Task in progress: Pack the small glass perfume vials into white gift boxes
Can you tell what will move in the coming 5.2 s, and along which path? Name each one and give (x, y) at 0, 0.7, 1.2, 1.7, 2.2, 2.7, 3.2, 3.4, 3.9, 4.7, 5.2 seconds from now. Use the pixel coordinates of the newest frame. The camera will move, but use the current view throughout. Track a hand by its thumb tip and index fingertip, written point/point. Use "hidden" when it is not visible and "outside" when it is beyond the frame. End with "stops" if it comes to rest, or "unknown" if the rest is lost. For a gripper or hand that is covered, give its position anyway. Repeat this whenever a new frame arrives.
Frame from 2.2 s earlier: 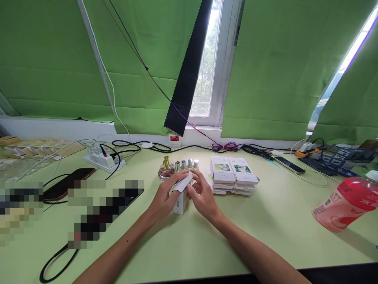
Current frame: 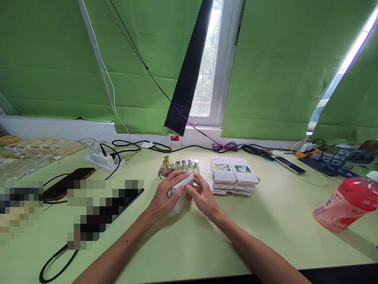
right hand: (185, 185)/(185, 177) (184, 186)/(185, 176) (185, 186)/(185, 176) (185, 186)/(184, 176) (185, 187)/(184, 176) (185, 187)/(184, 176) (187, 182)/(184, 175) (189, 180)/(184, 177) (188, 180)/(184, 177) (191, 177)/(184, 179) (191, 176)/(185, 180)

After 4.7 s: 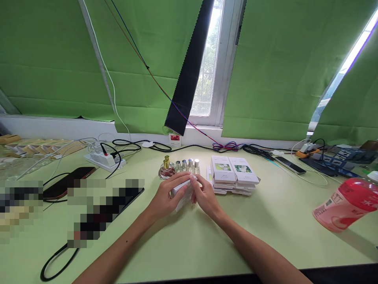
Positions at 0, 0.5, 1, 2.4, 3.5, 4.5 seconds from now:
right hand: (191, 177)/(185, 178) (191, 176)/(185, 179) (192, 176)/(185, 180) (191, 176)/(185, 180) (186, 183)/(185, 181) (189, 185)/(187, 182)

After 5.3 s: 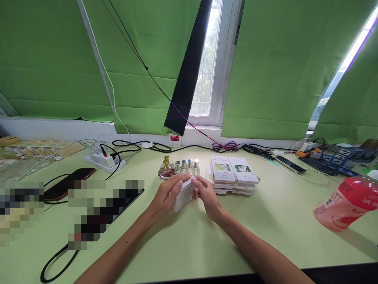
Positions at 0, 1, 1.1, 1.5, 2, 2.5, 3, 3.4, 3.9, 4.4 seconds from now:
white gift box with dark picture: (184, 195) (184, 195) (184, 195) (184, 195) (184, 195) (185, 196) (186, 195) (189, 192) (190, 187) (189, 187)
left hand: (181, 183)/(192, 178) (182, 184)/(190, 177) (182, 184)/(191, 177) (183, 184)/(191, 177) (182, 184)/(191, 176) (187, 189)/(194, 177) (194, 201)/(195, 176) (190, 200)/(193, 173) (194, 200)/(190, 172) (192, 191)/(188, 174)
right hand: (191, 178)/(187, 183) (191, 177)/(188, 183) (191, 178)/(187, 183) (191, 178)/(187, 182) (191, 177)/(185, 180) (193, 176)/(189, 177) (188, 183)/(187, 174) (179, 195)/(187, 172) (189, 183)/(188, 173) (190, 181)/(190, 176)

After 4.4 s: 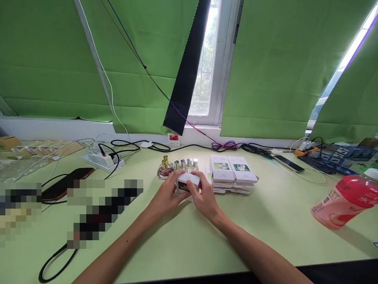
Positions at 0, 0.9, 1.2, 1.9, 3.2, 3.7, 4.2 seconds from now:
white gift box with dark picture: (188, 186) (188, 185) (193, 183) (199, 189) (201, 170) (195, 158) (194, 158)
left hand: (191, 190)/(186, 173) (189, 195)/(184, 170) (191, 195)/(186, 173) (191, 196)/(192, 182) (191, 197)/(193, 188) (190, 197)/(193, 190) (190, 198)/(193, 195)
right hand: (189, 181)/(189, 175) (191, 185)/(189, 174) (194, 183)/(194, 180) (201, 176)/(199, 169) (202, 162)/(200, 154) (199, 160)/(197, 153) (199, 160)/(194, 155)

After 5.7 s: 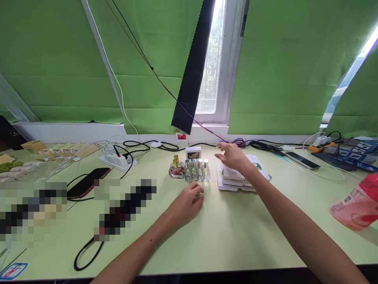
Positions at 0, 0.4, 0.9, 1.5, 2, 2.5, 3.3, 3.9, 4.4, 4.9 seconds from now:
flat white box with light green picture: (233, 172) (233, 172) (231, 169) (230, 168) (231, 169) (218, 190) (186, 198) (195, 194) (191, 195) (189, 198)
left hand: (202, 197)/(204, 199) (201, 197)/(204, 199) (201, 197)/(205, 200) (201, 197)/(204, 200) (201, 197)/(204, 200) (185, 178)/(189, 177) (180, 176)/(183, 175) (188, 179)/(190, 178) (204, 204)/(204, 185) (201, 205)/(204, 187)
right hand: (215, 155)/(215, 147) (225, 157)/(230, 152) (219, 159)/(230, 156) (218, 160)/(227, 156) (220, 159)/(226, 152) (202, 182)/(206, 169) (188, 208)/(180, 192) (205, 181)/(202, 180) (204, 177)/(198, 175) (201, 173)/(197, 160)

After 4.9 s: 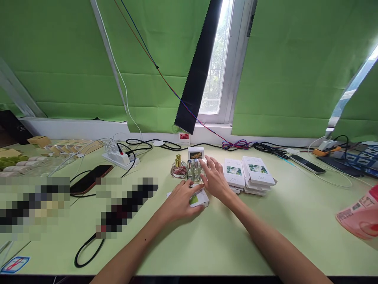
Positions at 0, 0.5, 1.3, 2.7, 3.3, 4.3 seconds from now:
glass perfume vial with silver cap: (206, 168) (204, 172) (203, 173) (204, 173) (208, 174) (210, 174)
left hand: (203, 206)/(206, 188) (202, 206)/(204, 193) (203, 212)/(204, 192) (201, 210)/(206, 200) (203, 211)/(208, 196) (210, 219)/(208, 195)
right hand: (203, 174)/(199, 160) (207, 176)/(200, 162) (210, 180)/(200, 162) (211, 179)/(203, 160) (221, 179)/(207, 165) (222, 177)/(207, 164)

